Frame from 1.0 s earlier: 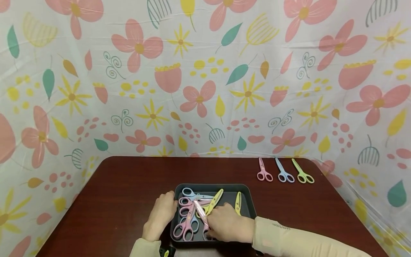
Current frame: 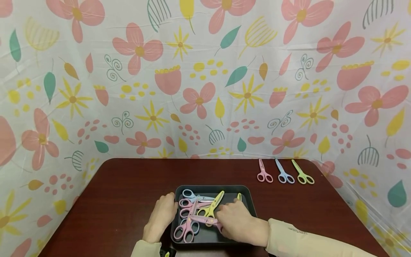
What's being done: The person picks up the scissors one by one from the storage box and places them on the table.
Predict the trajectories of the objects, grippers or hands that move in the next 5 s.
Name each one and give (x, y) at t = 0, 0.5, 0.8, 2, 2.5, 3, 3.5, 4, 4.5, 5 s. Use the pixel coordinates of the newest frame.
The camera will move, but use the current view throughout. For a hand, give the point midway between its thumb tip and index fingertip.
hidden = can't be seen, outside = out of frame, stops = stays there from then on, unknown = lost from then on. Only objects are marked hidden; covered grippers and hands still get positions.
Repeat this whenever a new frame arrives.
pink scissors: (211, 221) (217, 202) (224, 186) (245, 169) stops
right hand: (231, 224) (238, 208) (242, 194) (256, 177) (255, 174) (254, 174) (252, 175) (252, 173) (253, 172) (254, 176)

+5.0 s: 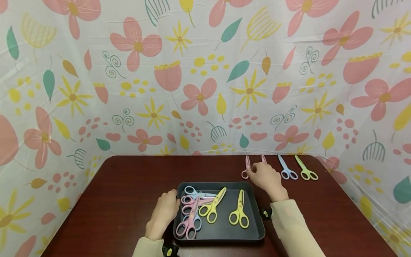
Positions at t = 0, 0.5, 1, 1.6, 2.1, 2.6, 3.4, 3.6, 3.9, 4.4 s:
left hand: (185, 199) (185, 199) (185, 199) (185, 199) (185, 198) (185, 199) (185, 197) (186, 196) (189, 196) (196, 219)
right hand: (256, 173) (254, 180) (258, 189) (259, 195) (261, 201) stops

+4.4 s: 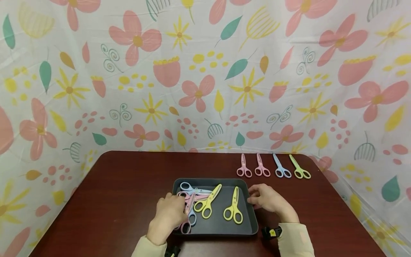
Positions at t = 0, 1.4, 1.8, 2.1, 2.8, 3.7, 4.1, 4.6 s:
pink scissors: (188, 209) (191, 204) (190, 202) (191, 201) (199, 189) (206, 163) (211, 158) (221, 157)
left hand: (192, 214) (192, 216) (192, 211) (192, 212) (200, 203) (208, 176) (216, 169) (225, 166)

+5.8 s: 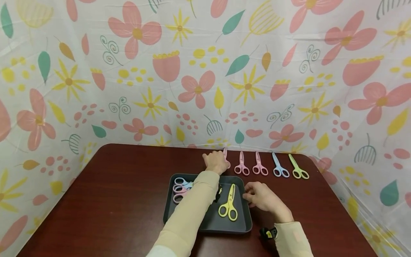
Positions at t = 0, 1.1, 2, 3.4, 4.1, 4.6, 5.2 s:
left hand: (232, 163) (231, 164) (217, 169) (236, 210) (237, 212) (237, 210) (235, 210)

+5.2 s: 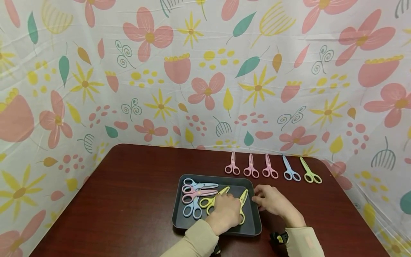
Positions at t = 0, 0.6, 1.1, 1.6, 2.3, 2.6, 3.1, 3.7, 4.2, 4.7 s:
yellow scissors: (240, 205) (238, 204) (238, 204) (235, 202) (231, 194) (231, 192) (227, 187) (219, 169) (217, 163) (215, 162)
left hand: (244, 212) (241, 212) (240, 211) (238, 209) (235, 201) (234, 200) (229, 194) (220, 177) (219, 171) (221, 167)

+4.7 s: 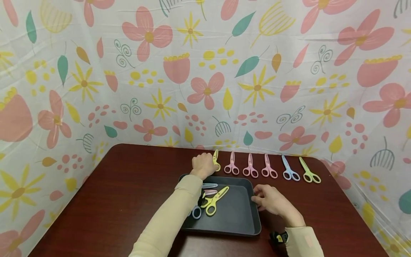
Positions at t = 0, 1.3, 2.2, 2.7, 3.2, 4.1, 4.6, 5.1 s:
left hand: (221, 166) (221, 167) (222, 170) (219, 182) (220, 194) (218, 206) (215, 204) (215, 201)

